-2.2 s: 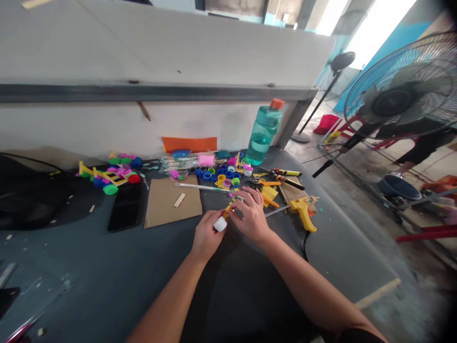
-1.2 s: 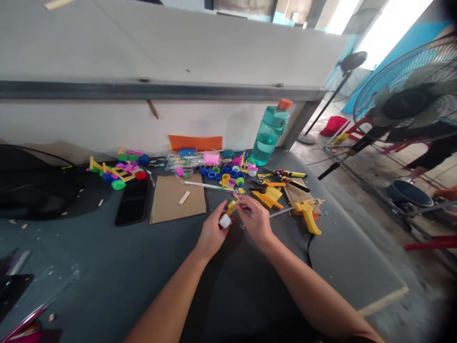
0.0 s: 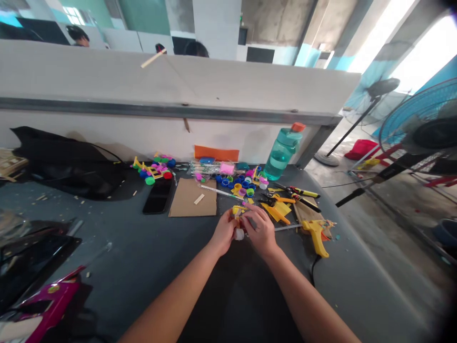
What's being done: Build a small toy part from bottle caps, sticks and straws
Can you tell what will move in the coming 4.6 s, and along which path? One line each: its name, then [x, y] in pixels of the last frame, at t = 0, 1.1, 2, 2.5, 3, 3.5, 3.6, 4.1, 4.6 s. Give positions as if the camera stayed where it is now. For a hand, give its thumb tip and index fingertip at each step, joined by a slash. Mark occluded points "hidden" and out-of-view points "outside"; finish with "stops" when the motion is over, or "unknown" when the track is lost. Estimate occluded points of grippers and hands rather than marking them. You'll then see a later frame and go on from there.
left hand: [243, 220]/[241, 210] [240, 212]/[236, 205] [241, 212]/[237, 206] [244, 213]/[240, 208] stops
right hand: [246, 218]/[242, 218] [244, 217]/[241, 216] [244, 215]/[243, 215] [247, 213]/[246, 214] [249, 213]/[247, 213] [250, 213]/[248, 215] [250, 213]/[248, 215] [249, 213]/[248, 206] [250, 212]/[245, 206]

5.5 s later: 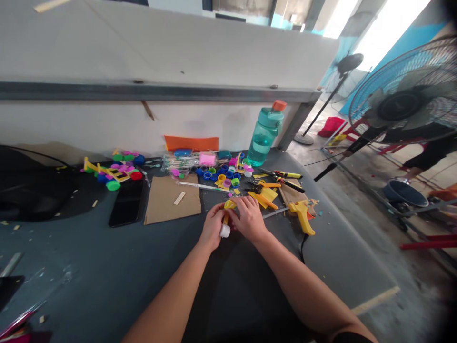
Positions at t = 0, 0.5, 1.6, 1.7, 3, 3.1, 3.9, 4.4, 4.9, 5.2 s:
right hand: [230, 208]/[229, 200] [231, 207]/[230, 203] [232, 207]/[231, 205] [231, 207]/[231, 206] stops

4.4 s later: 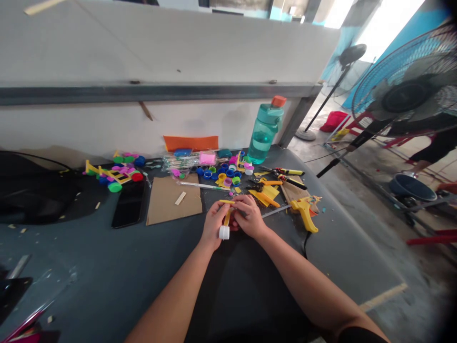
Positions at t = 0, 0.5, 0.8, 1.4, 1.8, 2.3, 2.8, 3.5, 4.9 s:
yellow stick toy part with white bottle cap: [226, 219] [226, 219] [227, 219] [227, 215] [218, 206] [220, 203] [220, 204] [223, 202] [166, 199]
left hand: [229, 204]/[230, 205] [229, 204]/[231, 204] [231, 205]/[232, 204] [232, 207]/[228, 199] [221, 202]/[210, 193] [224, 204]/[217, 197] [225, 205]/[218, 198] [220, 202]/[218, 199] [222, 205]/[220, 203]
right hand: [238, 211]/[228, 208] [237, 212]/[228, 208] [239, 211]/[229, 207] [240, 208]/[230, 201] [227, 218]/[229, 206] [229, 218]/[228, 211] [229, 218]/[228, 212] [231, 213]/[232, 209] [155, 218]/[168, 199]

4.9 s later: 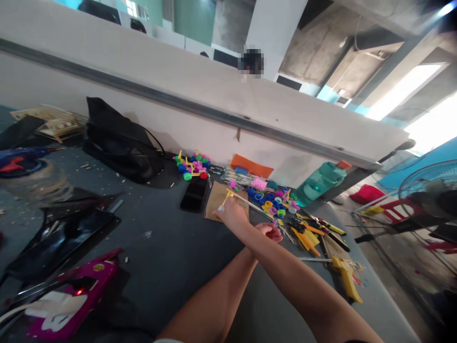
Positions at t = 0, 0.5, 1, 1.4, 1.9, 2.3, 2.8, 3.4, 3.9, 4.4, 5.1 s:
yellow stick toy part with white bottle cap: [225, 201] [223, 198] [224, 197] [224, 197] [224, 197] [224, 197] [224, 197] [224, 197] [226, 196] [219, 199] [244, 235]
right hand: [215, 212]/[228, 201] [221, 210]/[224, 202] [258, 234]/[259, 241] [263, 257]/[260, 236] [257, 214]/[260, 202] [261, 232]/[259, 220] [271, 224]/[265, 222] [269, 223]/[264, 230] [268, 229]/[263, 225] stops

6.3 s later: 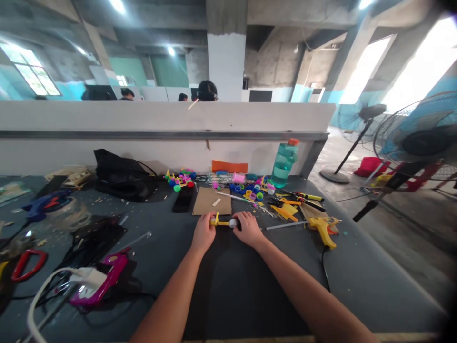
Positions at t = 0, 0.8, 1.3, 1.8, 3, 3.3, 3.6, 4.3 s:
right hand: [236, 227]/[233, 219] [237, 224]/[234, 219] [237, 225]/[234, 221] [238, 227]/[233, 214] [229, 232]/[227, 223] stops

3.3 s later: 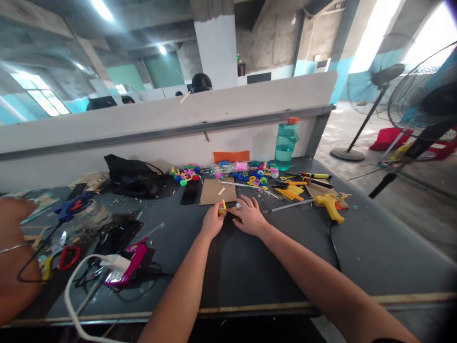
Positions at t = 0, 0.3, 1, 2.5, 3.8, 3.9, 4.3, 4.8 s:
chopsticks in clear plastic wrapper: [239, 185] [239, 185] [239, 185] [238, 184] [212, 204] [211, 202] [211, 209] [215, 210]
left hand: [224, 213]/[224, 203] [224, 213]/[224, 203] [224, 212]/[224, 202] [215, 212]/[217, 199] [209, 195]/[210, 199] [209, 195]/[210, 199] [195, 194]/[200, 196] [201, 196]/[207, 201]
right hand: [235, 220]/[229, 211] [235, 217]/[231, 209] [235, 219]/[230, 209] [246, 186]/[245, 187] [232, 211]/[231, 214] [230, 211]/[229, 213] [229, 217]/[228, 222] [233, 219]/[232, 225]

